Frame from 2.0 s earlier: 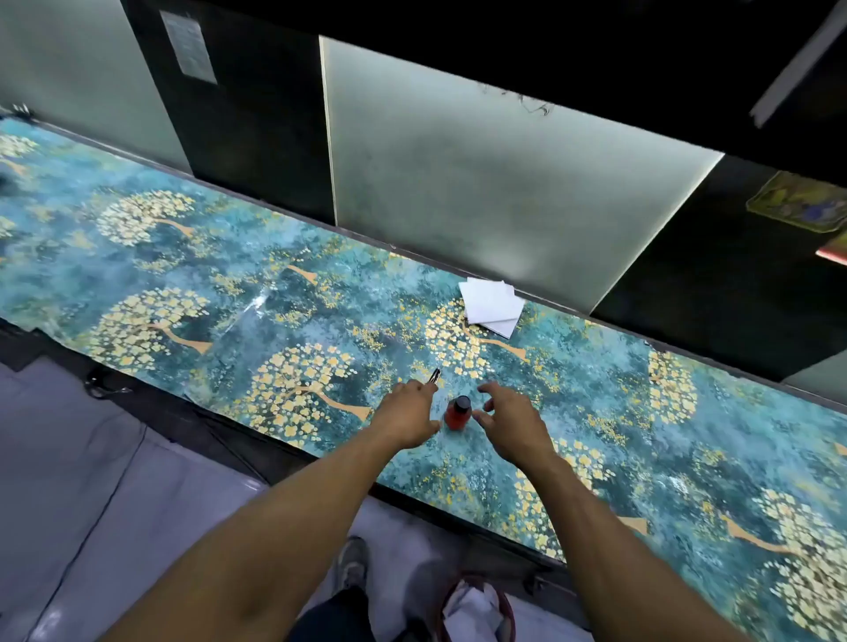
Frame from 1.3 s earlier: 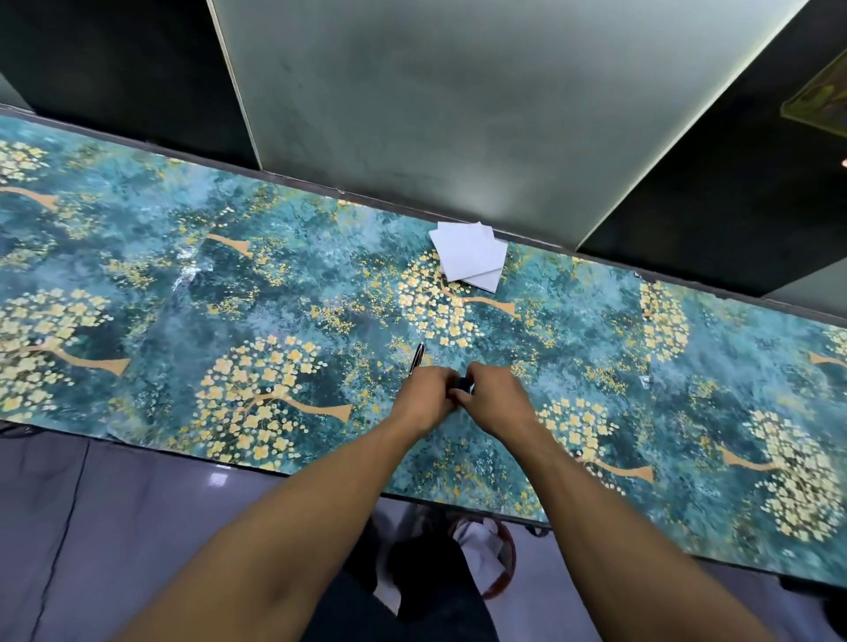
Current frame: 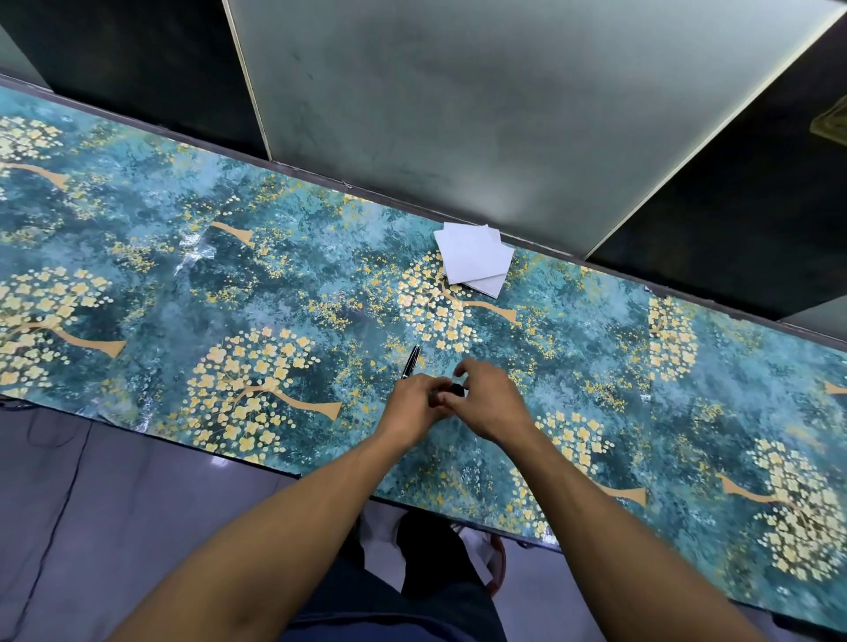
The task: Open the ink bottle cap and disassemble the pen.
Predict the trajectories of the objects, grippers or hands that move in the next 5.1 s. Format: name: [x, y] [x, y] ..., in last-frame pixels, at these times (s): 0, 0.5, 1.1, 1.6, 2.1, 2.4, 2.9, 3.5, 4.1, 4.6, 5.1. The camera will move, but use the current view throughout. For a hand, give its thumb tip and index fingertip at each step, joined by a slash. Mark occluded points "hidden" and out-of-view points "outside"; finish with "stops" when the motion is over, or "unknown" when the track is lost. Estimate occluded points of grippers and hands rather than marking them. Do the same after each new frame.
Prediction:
black ink bottle cap: [455, 390] [455, 390] [455, 386] [458, 384] [481, 397] [472, 400] stops
black pen cap: [413, 359] [413, 359] [413, 359] [413, 359] [413, 359] [413, 359] [413, 357] [418, 343] [420, 345] [385, 354] [385, 354]
black pen barrel: [405, 376] [405, 376] hidden hidden hidden hidden [401, 379] [405, 374] [388, 394] [377, 374] [390, 388]
black pen grip section: hidden hidden hidden hidden hidden hidden hidden hidden [397, 368] [387, 349] [400, 350]
left hand: [452, 410]/[451, 384] [452, 409]/[457, 390] [446, 408]/[454, 388] [452, 411]/[453, 386] [454, 407]/[449, 382] [446, 409]/[434, 367] [398, 392]/[389, 392] [406, 383]/[400, 385] [391, 404]/[385, 406] [380, 382]/[374, 385] [402, 372]/[393, 372]
right hand: [442, 392]/[459, 374] [448, 393]/[465, 377] [444, 389]/[468, 383] [453, 397]/[455, 384] [484, 407]/[486, 394] [504, 403]/[493, 380] [456, 349]/[458, 338] [413, 337]/[430, 348] [419, 340]/[431, 345] [402, 319]/[405, 325] [395, 333]/[408, 338]

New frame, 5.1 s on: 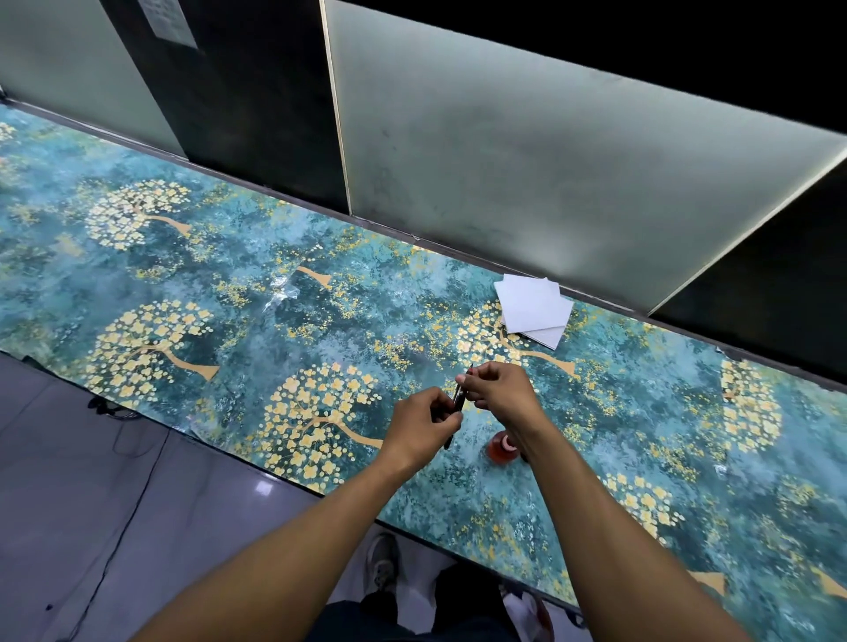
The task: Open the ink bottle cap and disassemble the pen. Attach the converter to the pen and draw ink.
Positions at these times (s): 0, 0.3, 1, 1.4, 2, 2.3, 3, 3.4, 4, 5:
black pen barrel: [450, 432] [447, 434] [454, 441] [438, 443] [440, 436] [466, 414] [490, 408] [493, 411] [460, 431] [446, 451]
black pen grip section: [461, 394] [461, 396] [466, 398] [466, 375] [461, 402] stops
ink converter with red tip: hidden hidden hidden [447, 409] [443, 404] [455, 395] [469, 408] [470, 405] [441, 402] [457, 422]
left hand: [461, 417]/[452, 416] [460, 419]/[449, 417] [464, 424]/[455, 424] [445, 427]/[436, 429] [448, 414]/[443, 418] [461, 397]/[458, 397] [461, 410]/[466, 416] [454, 398]/[456, 403] [427, 383]/[421, 378] [456, 412]/[454, 411]
right hand: [456, 378]/[469, 384] [460, 381]/[473, 380] [466, 388]/[468, 382] [465, 377]/[466, 367] [452, 386]/[458, 393] [466, 399]/[462, 395] [479, 407]/[478, 403] [482, 412]/[482, 408] [458, 431]/[464, 432] [468, 430]/[472, 439]

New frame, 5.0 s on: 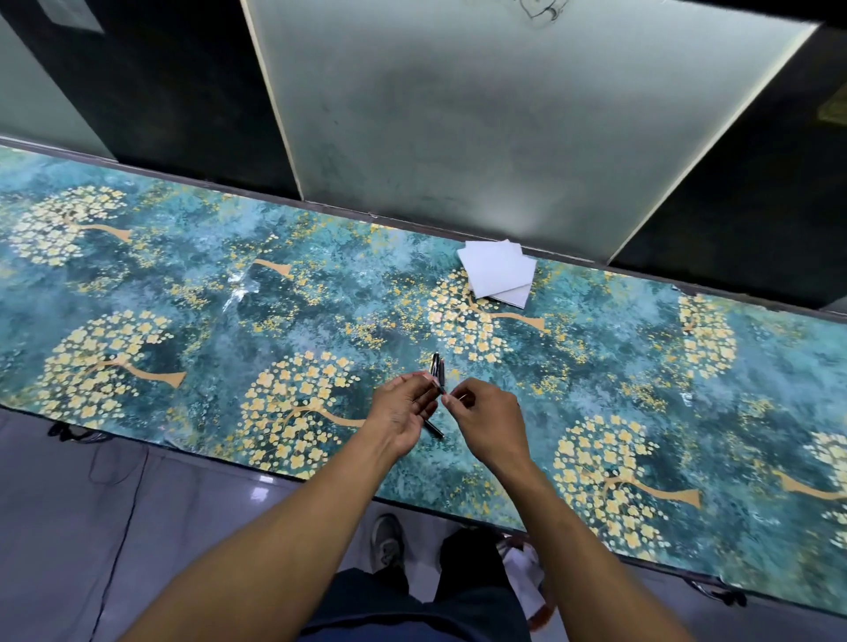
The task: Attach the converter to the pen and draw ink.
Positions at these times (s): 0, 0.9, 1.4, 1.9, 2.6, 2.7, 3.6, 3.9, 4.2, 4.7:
ink converter with red tip: [437, 388] [507, 420] [505, 411] stops
left hand: [435, 379]/[432, 378] [515, 412]/[516, 417] [514, 402]/[513, 408] [507, 404]/[505, 408] stops
right hand: [448, 394]/[454, 402] [520, 413]/[522, 414] [517, 401]/[520, 400] [512, 403]/[512, 404] [512, 391]/[513, 401] [512, 389]/[516, 401] [510, 394]/[517, 401] [513, 397]/[514, 400] [509, 392]/[515, 399] [512, 399]/[512, 401]

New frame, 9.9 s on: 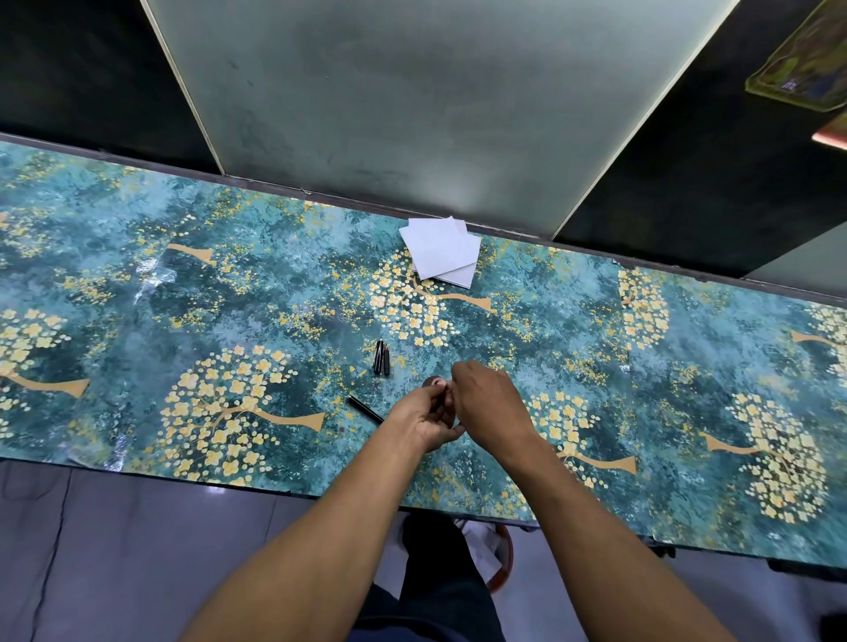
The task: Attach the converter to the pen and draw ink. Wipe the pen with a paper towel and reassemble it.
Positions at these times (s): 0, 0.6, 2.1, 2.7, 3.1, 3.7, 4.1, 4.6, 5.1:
left hand: [451, 387]/[454, 388] [452, 388]/[455, 391] [449, 386]/[452, 389] [453, 399]/[457, 394] [457, 407]/[462, 405] [458, 408]/[455, 411] [448, 412]/[439, 414] [437, 408]/[432, 410] [431, 391]/[427, 396]
right hand: [456, 381]/[457, 385] [457, 381]/[456, 386] [455, 379]/[460, 388] [464, 378]/[470, 396] [466, 395]/[468, 417] [460, 398]/[474, 433] [462, 389]/[478, 425] [461, 384]/[467, 411] [463, 352]/[467, 381]

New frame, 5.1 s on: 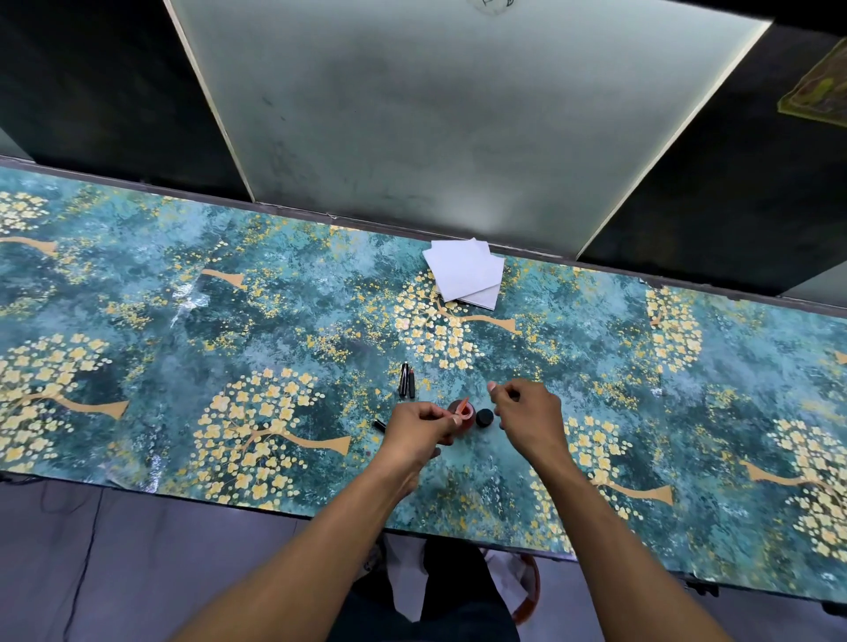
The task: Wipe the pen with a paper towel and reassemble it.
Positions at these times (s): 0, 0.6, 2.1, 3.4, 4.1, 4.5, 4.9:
ink converter with red tip: [458, 414] [424, 363] [442, 335] [454, 391] [455, 396] [455, 397] [445, 388]
white paper towel: [463, 270] [463, 266] [451, 324] [467, 379] [468, 374] [464, 379] [505, 363]
left hand: [459, 417]/[454, 422] [422, 373]/[422, 377] [442, 346]/[444, 350] [452, 400]/[456, 401] [450, 400]/[457, 406] [450, 403]/[455, 406] [438, 398]/[441, 400]
right hand: [490, 377]/[495, 406] [466, 307]/[468, 296] [472, 317]/[459, 332] [474, 369]/[462, 377] [472, 374]/[467, 376] [468, 374]/[464, 376] [516, 366]/[509, 353]

